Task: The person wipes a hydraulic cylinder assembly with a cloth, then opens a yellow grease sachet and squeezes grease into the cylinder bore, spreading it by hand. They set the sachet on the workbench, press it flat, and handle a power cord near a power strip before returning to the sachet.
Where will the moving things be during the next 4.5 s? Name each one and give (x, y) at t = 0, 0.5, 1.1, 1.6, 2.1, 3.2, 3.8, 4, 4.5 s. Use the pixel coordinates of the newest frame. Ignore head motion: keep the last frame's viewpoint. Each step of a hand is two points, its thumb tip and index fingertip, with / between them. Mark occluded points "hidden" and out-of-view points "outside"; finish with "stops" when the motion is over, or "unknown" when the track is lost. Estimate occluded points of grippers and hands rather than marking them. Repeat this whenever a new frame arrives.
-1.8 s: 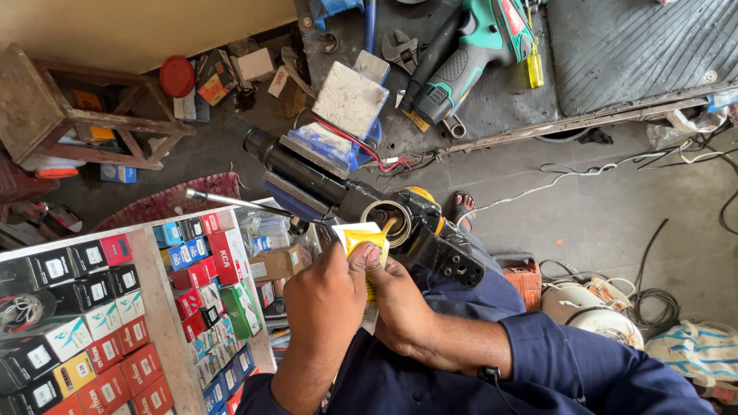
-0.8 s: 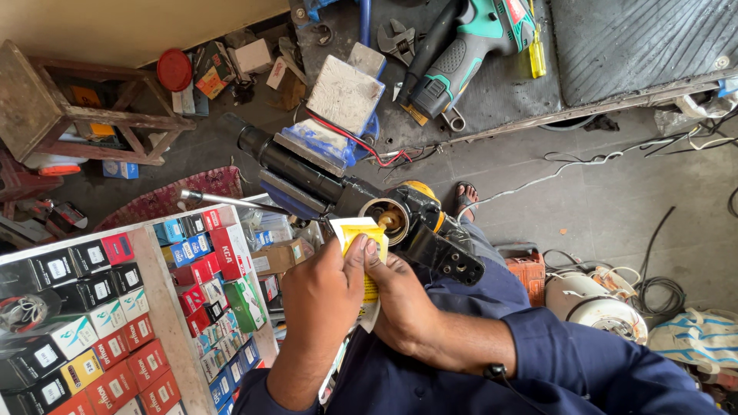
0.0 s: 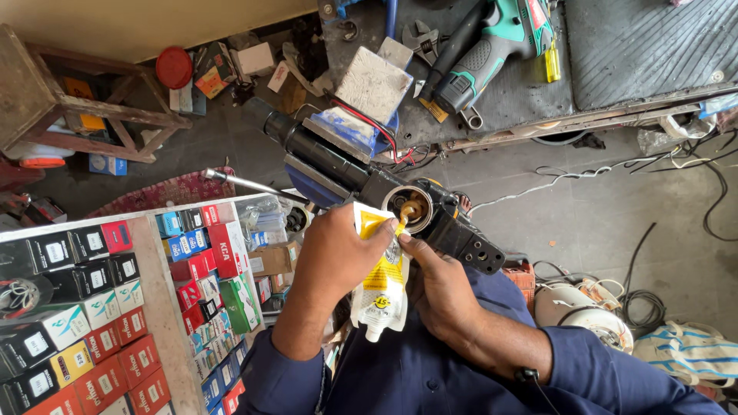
yellow and white grease sachet: (381, 271) (368, 285) (421, 288) (546, 213) (475, 187) (326, 269) (367, 100) (375, 97) (382, 101)
red utility knife: hidden hidden outside outside outside outside outside outside (396, 33)
left hand: (392, 226)/(375, 224) (368, 272)/(370, 258) (442, 288)/(434, 276) (517, 204)/(511, 197) (443, 187)/(433, 180) (282, 261)/(286, 250) (341, 58)/(331, 60) (341, 56)/(335, 53) (353, 61)/(343, 57)
right hand: (410, 240)/(389, 244) (393, 284)/(387, 275) (469, 289)/(468, 274) (579, 183)/(577, 179) (681, 15)/outside (540, 76)/(456, 130) outside outside (419, 38)/(392, 24)

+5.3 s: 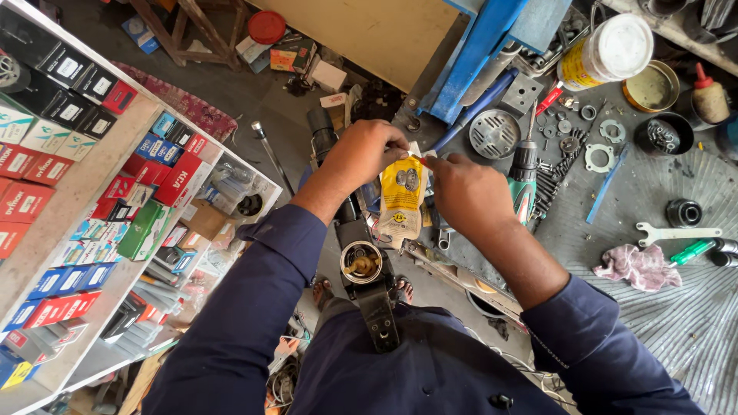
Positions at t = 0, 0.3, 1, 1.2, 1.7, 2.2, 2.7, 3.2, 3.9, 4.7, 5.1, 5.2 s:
yellow and white grease sachet: (401, 194) (402, 195) (400, 191) (400, 192) (414, 202) (439, 291) (351, 376) (293, 328) (316, 288) (331, 269) (336, 268) (337, 267)
red utility knife: (420, 160) hidden hidden hidden (485, 175) (502, 175) (502, 175) (502, 175) (502, 175) hidden hidden hidden
left hand: (406, 154)/(403, 146) (404, 155)/(403, 146) (403, 155)/(402, 147) (403, 154)/(401, 146) (425, 177)/(425, 173) (438, 273)/(465, 224) outside/(405, 334) (279, 375)/(335, 283) (311, 300)/(312, 268) (331, 278)/(318, 269) (336, 274)/(327, 270) (335, 272)/(324, 270)
right hand: (439, 177)/(425, 162) (446, 184)/(426, 161) (456, 199)/(438, 175) (468, 208)/(453, 191) (491, 197)/(492, 171) (479, 281)/(473, 277) (393, 392)/(396, 392) (550, 311)/(559, 334) (336, 330)/(316, 315) (324, 285)/(299, 268) (328, 280)/(301, 265) (330, 278)/(303, 263)

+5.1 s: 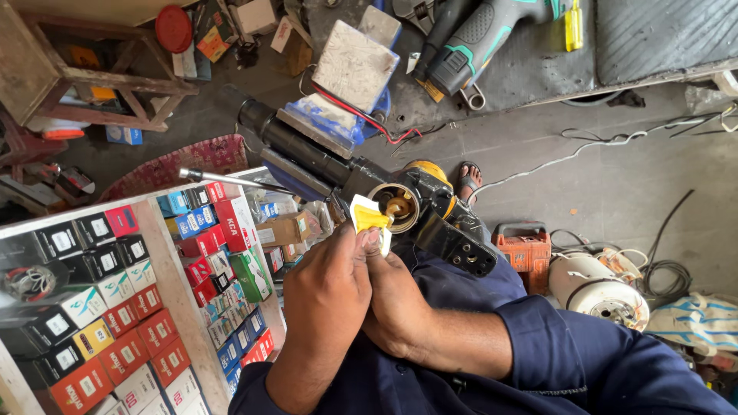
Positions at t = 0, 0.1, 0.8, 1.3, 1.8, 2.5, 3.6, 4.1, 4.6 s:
yellow and white grease sachet: (370, 224) (370, 223) (359, 268) (366, 247) (372, 231) (373, 224) (369, 246) (380, 239) (379, 232)
left hand: (368, 237)/(357, 239) (365, 236)/(355, 241) (354, 240)/(352, 250) (360, 226)/(352, 233) (362, 215)/(354, 216) (368, 204)/(356, 211) (384, 254)/(363, 228) (372, 234)/(368, 224) (369, 232)/(366, 225)
right hand: (376, 236)/(341, 243) (374, 236)/(339, 241) (343, 309)/(335, 302) (348, 288)/(338, 295) (347, 278)/(341, 288) (340, 274)/(337, 285) (363, 287)/(349, 285) (352, 292)/(338, 279) (350, 292)/(340, 278)

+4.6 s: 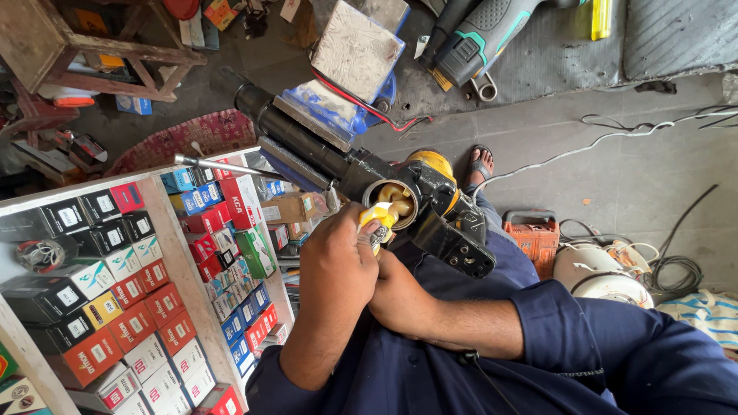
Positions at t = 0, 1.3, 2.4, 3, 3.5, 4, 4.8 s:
yellow and white grease sachet: (378, 225) (573, 274) (587, 291) (585, 309) (585, 322) (563, 332) (595, 294)
left hand: (367, 226)/(364, 218) (392, 263)/(394, 180) (316, 222)/(377, 203) (339, 218)/(368, 185) (443, 288)/(413, 191) (333, 246)/(390, 216) (408, 265)/(389, 191)
right hand: (347, 282)/(337, 267) (527, 276)/(511, 248) (539, 283)/(530, 260) (536, 295)/(536, 259) (539, 303)/(539, 273) (532, 294)/(531, 276) (566, 288)/(577, 269)

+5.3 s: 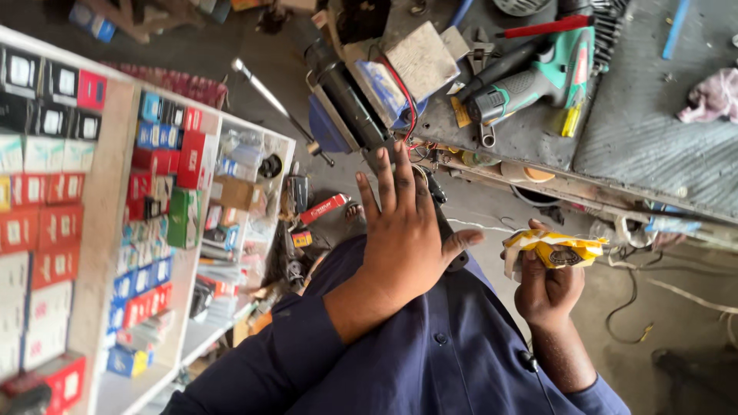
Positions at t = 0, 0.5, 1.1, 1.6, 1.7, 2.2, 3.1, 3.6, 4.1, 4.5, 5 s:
yellow and white grease sachet: (557, 250) (597, 228) (577, 210) (550, 287) (538, 300) (529, 299) (537, 202) (529, 210) (521, 250) (526, 294) (573, 293)
left hand: (477, 235)/(411, 168) (421, 247)/(404, 173) (361, 241)/(387, 197) (362, 204)/(386, 167) (361, 194)/(394, 161) (438, 272)/(404, 190) (398, 211)/(390, 191) (388, 220)/(391, 184) (365, 211)/(397, 199) (340, 146)/(390, 196) (402, 278)/(427, 199)
right hand: (535, 248)/(534, 226) (576, 229)/(572, 207) (558, 212)/(553, 195) (535, 277)/(540, 261) (524, 289)/(527, 275) (518, 289)/(525, 272) (532, 228)/(526, 209) (528, 229)/(521, 215) (513, 271)/(510, 257) (518, 311)/(508, 298) (579, 319)/(570, 303)

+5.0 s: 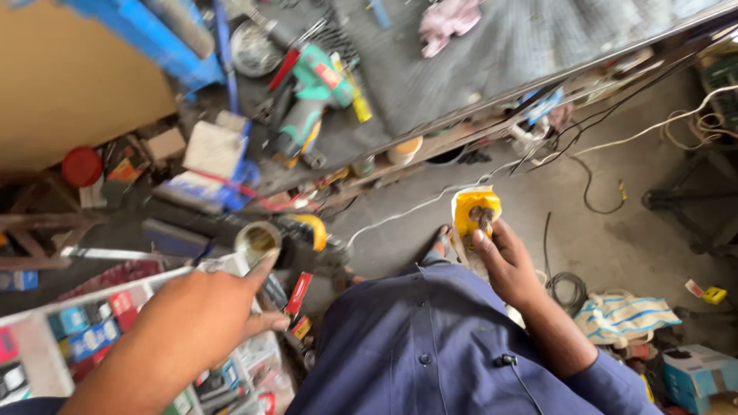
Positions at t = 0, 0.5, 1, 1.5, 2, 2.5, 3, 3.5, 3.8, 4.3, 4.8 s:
yellow and white grease sachet: (475, 218) (547, 64) outside outside outside outside (551, 4) (568, 0) outside outside outside
pink cloth rag: (449, 22) (449, 22) (479, 30) (548, 30) outside (479, 36) (463, 19) stops
left hand: (288, 314)/(275, 240) (473, 49)/outside (475, 6)/(505, 14) (555, 61)/(540, 60) outside (496, 38)/(476, 15) outside (546, 1)/(543, 10) outside/(563, 2) outside outside
right hand: (478, 237)/(469, 229) (570, 75)/(578, 62) (528, 30)/outside outside outside outside (585, 1)/outside outside outside outside outside

